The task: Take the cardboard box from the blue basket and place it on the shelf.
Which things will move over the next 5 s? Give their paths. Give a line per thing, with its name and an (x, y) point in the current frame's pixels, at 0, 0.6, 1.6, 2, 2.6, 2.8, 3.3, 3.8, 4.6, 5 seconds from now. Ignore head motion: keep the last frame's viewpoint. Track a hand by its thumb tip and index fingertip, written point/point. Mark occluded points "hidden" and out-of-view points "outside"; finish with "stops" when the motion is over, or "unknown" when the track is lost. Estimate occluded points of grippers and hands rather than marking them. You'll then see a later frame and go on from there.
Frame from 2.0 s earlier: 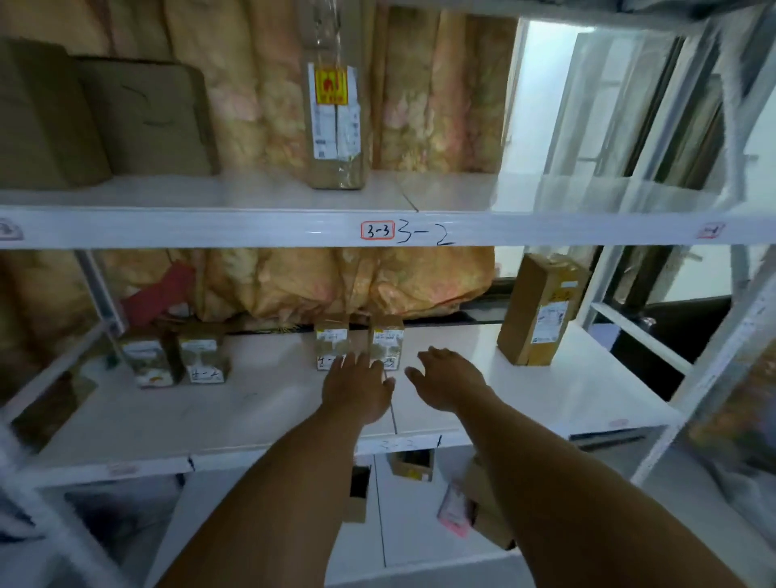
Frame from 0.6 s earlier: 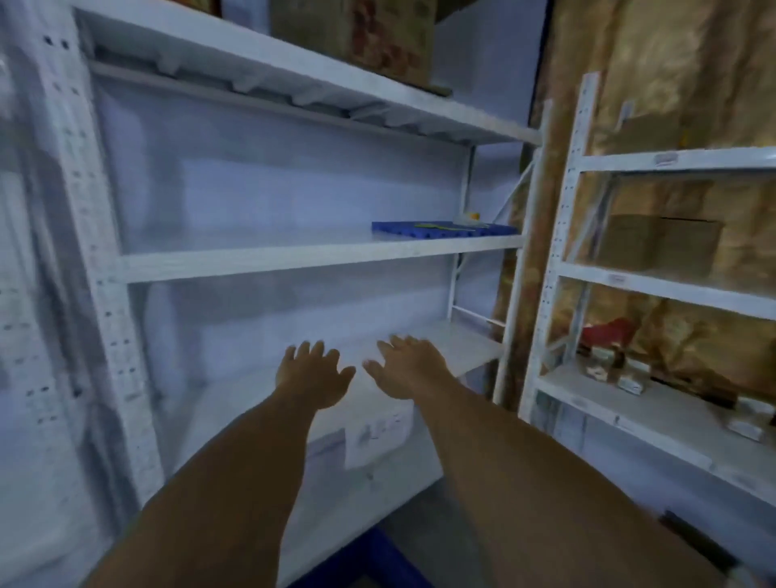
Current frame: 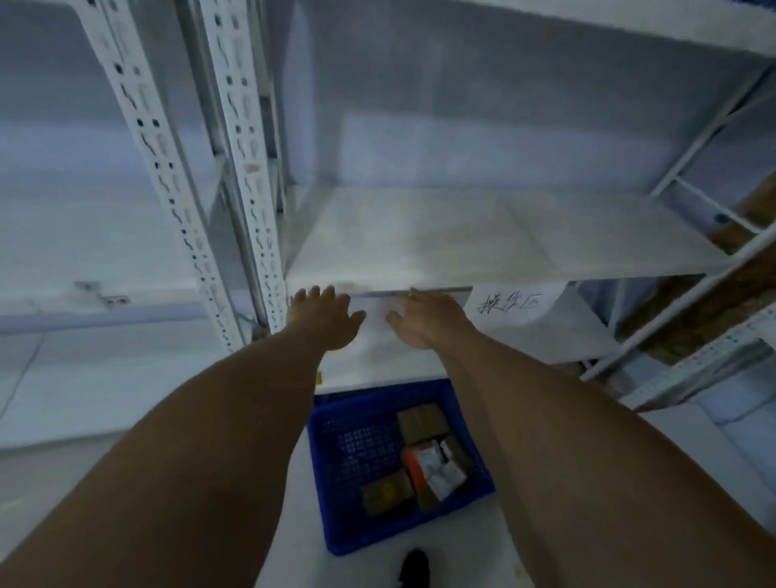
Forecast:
brown cardboard box with yellow stickers marked 4-4: (387, 492) (387, 492) (385, 511) (382, 488) (447, 411) (508, 385) outside hidden hidden hidden
left hand: (362, 311)/(343, 296) (372, 428)/(366, 423) (368, 476)/(358, 508) (367, 462)/(364, 480) (425, 394)/(426, 399) (477, 372)/(479, 377) outside unknown
right hand: (384, 308)/(401, 292) (397, 412)/(405, 418) (375, 475)/(387, 483) (380, 468)/(386, 474) (462, 399)/(467, 417) (529, 381)/(539, 394) outside unknown

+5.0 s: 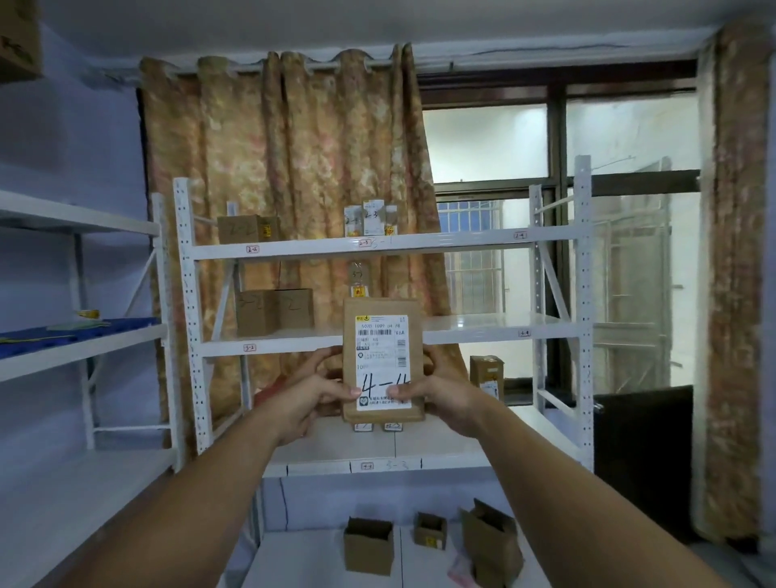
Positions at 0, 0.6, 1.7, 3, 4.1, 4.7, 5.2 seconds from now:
brown cardboard box with yellow stickers marked 4-4: (383, 360) (537, 383) (547, 386) (532, 401) (536, 394) stops
left hand: (364, 402)/(347, 352) (524, 408)/(510, 367) (531, 405)/(532, 397) (537, 421)/(517, 411) (508, 387)/(495, 379) (479, 389)/(462, 381) (374, 431)/(353, 419)
right hand: (390, 404)/(404, 354) (546, 420)/(554, 381) (552, 401)/(554, 392) (536, 415)/(540, 410) (516, 387)/(523, 380) (495, 380)/(503, 372) (410, 423)/(419, 404)

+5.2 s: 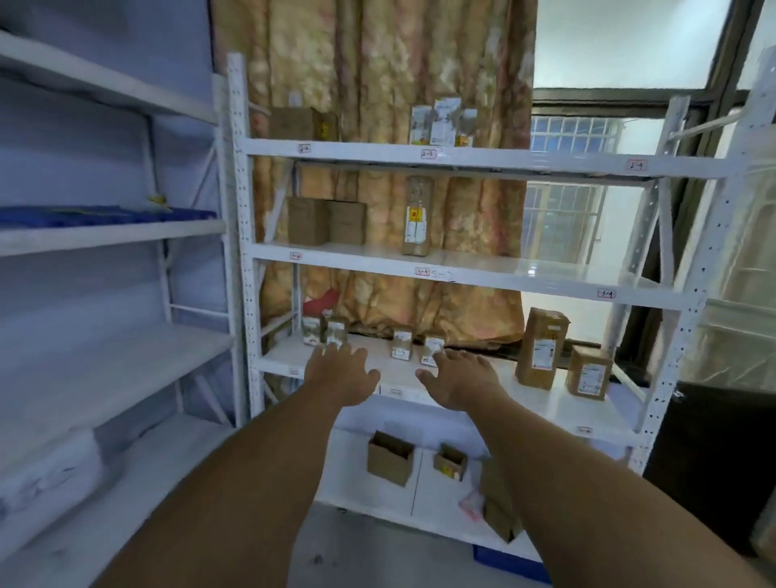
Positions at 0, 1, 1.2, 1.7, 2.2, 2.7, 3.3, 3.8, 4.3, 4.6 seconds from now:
left hand: (377, 367)/(360, 349) outside outside outside outside outside outside outside outside outside
right hand: (420, 368)/(438, 349) outside outside outside outside outside outside outside outside outside/(6, 492)

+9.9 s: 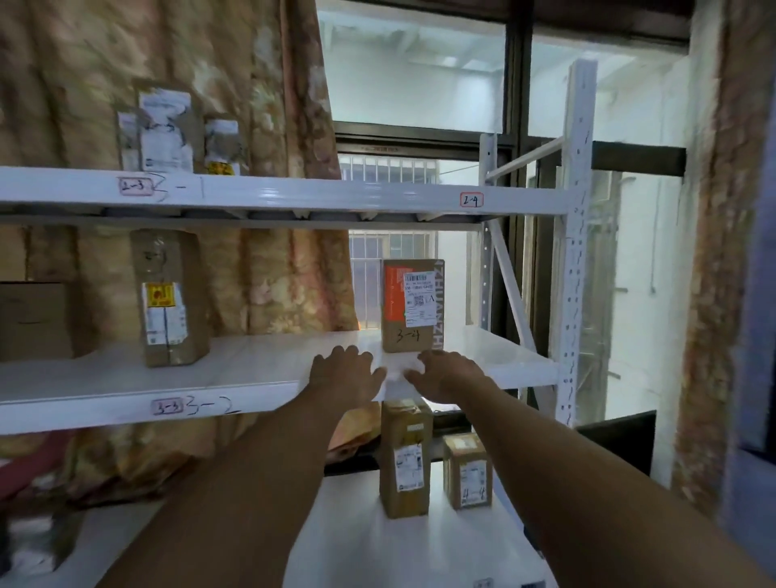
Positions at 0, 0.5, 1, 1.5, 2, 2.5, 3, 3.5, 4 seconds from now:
left hand: (381, 365)/(365, 363) (339, 433)/(323, 419) outside unknown
right hand: (401, 369)/(416, 355) (388, 436)/(408, 419) outside unknown

